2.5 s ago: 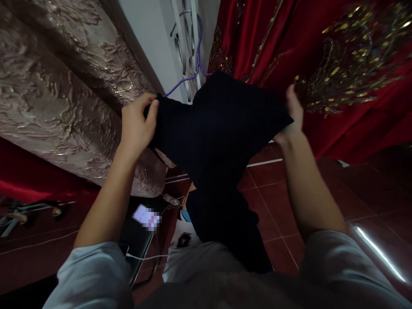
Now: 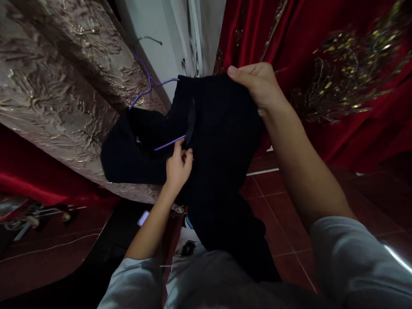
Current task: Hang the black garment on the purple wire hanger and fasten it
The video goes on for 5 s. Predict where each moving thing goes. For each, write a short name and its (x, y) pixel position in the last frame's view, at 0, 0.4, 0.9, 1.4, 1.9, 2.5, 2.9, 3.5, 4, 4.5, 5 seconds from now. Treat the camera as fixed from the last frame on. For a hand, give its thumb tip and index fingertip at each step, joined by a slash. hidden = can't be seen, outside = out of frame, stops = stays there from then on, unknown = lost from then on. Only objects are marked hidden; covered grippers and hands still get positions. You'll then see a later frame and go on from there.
black garment: (212, 159) (213, 170) (219, 158) (217, 160) (218, 162) (216, 172) (211, 175) (211, 181) (218, 207) (216, 196) (213, 195)
purple wire hanger: (153, 86) (191, 85) (191, 92) stops
left hand: (191, 150)/(187, 139) (198, 158)/(200, 157) (208, 172)/(195, 162) (211, 176)/(195, 162) (211, 179)/(205, 168) (208, 170)/(209, 169) (190, 119)/(189, 119) (179, 153)/(178, 156) (197, 156)/(205, 161) (197, 176)/(200, 168) (166, 163)/(156, 170)
right hand: (227, 68)/(228, 82) (265, 86)/(263, 97) (207, 176)/(210, 177) (214, 170)/(217, 180) (211, 173)/(212, 178) (199, 103)/(202, 117) (201, 128)/(206, 139) (217, 160)/(219, 167) (197, 164)/(199, 165) (197, 163)/(199, 162) (201, 134)/(203, 136)

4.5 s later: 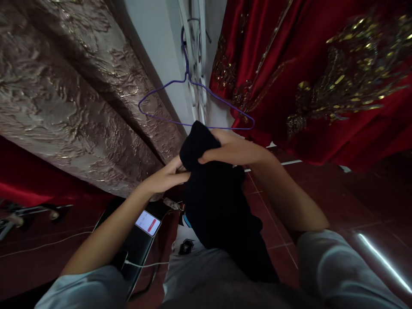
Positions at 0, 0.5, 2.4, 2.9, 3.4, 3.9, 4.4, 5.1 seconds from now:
black garment: (219, 197) (212, 193) (220, 163) (211, 197) (196, 212) (215, 167) (221, 174) (216, 159)
purple wire hanger: (187, 82) (187, 82) (192, 82) (140, 129) (176, 145) (208, 65) (204, 83) (211, 82)
left hand: (198, 175)/(201, 166) (163, 160)/(151, 167) (154, 106)/(156, 107) (157, 107)/(162, 115) (197, 145)/(194, 127) (165, 148)/(150, 139) (215, 151)/(189, 142) (213, 164)/(205, 171)
right hand: (199, 161)/(201, 160) (201, 129)/(203, 132) (299, 75)/(264, 95) (224, 148)/(209, 138) (204, 153)/(203, 126) (249, 120)/(253, 76) (242, 136)/(238, 105) (214, 165)/(216, 180)

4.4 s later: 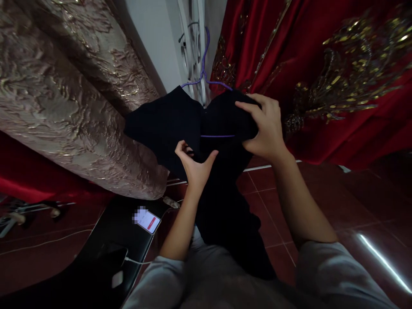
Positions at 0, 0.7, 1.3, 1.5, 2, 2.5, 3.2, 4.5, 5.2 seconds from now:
black garment: (219, 172) (215, 157) (216, 158) (219, 162) (217, 170) (211, 175) (220, 200) (216, 183) (220, 169)
left hand: (214, 149)/(188, 140) (211, 161)/(203, 169) (210, 170)/(209, 172) (213, 166)/(211, 168) (214, 115)/(210, 112) (165, 136)/(168, 141) (223, 146)/(226, 144) (162, 136)/(158, 138) (171, 103)/(176, 99)
right hand: (240, 135)/(237, 103) (213, 163)/(215, 177) (210, 168)/(210, 176) (214, 113)/(212, 129) (214, 107)/(214, 121) (202, 147)/(204, 154) (211, 153)/(210, 146) (237, 120)/(236, 124) (258, 125)/(264, 105)

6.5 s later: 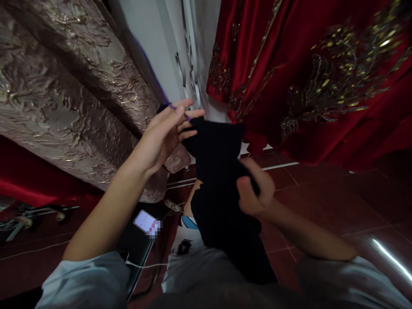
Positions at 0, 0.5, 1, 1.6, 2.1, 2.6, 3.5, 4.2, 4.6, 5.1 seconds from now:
black garment: (220, 189) (207, 200) (207, 158) (213, 170) (209, 165) (206, 155) (204, 173) (215, 182) (216, 203) (210, 193)
purple wire hanger: (169, 105) (137, 159) (175, 60) (183, 95) stops
left hand: (182, 107)/(194, 107) (144, 172)/(140, 177) (167, 148)/(174, 136) (192, 158)/(193, 153) (198, 171)/(189, 165) (207, 171)/(207, 169) (142, 113)/(145, 115) (201, 162)/(200, 163) (209, 154)/(217, 159) (187, 174)/(183, 181)
right hand: (237, 178)/(228, 161) (212, 155)/(210, 137) (256, 86)/(254, 89) (271, 149)/(272, 151) (214, 168)/(213, 179) (206, 156)/(204, 166) (196, 141)/(196, 151) (209, 166)/(212, 152) (207, 167)/(209, 169) (200, 121)/(203, 127)

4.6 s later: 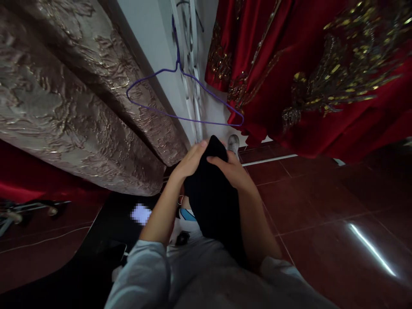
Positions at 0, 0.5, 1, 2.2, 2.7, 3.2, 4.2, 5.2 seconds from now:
black garment: (216, 196) (210, 186) (210, 178) (219, 156) (218, 145) (221, 137) (211, 157) (199, 152)
purple wire hanger: (178, 70) (178, 70) (178, 70) (187, 73) (184, 66) (163, 66) (216, 62) (199, 73)
left hand: (208, 146)/(216, 151) (185, 167)/(181, 174) (162, 161)/(164, 157) (169, 92)/(166, 78) (162, 95)/(160, 104) (156, 99)/(156, 97) unknown
right hand: (207, 159)/(208, 161) (198, 110)/(202, 116) (227, 118)/(241, 124) unknown

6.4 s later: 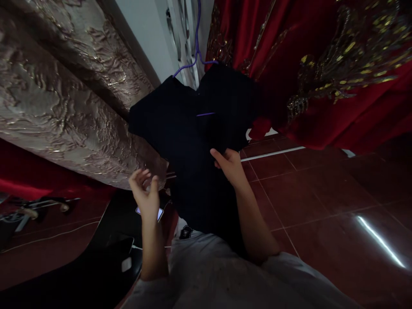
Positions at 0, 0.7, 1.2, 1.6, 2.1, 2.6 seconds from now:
black garment: (203, 159) (210, 152) (210, 150) (206, 155) (201, 159) (203, 163)
left hand: (159, 177)/(147, 171) (210, 154)/(209, 152) (212, 154)/(207, 150) (199, 129)/(199, 131) (194, 95)/(188, 99) (207, 136)/(209, 138)
right hand: (211, 149)/(217, 161) (208, 160)/(211, 153) (211, 157)/(212, 159) (210, 154)/(215, 160) (211, 113)/(210, 106) (222, 61)/(223, 75)

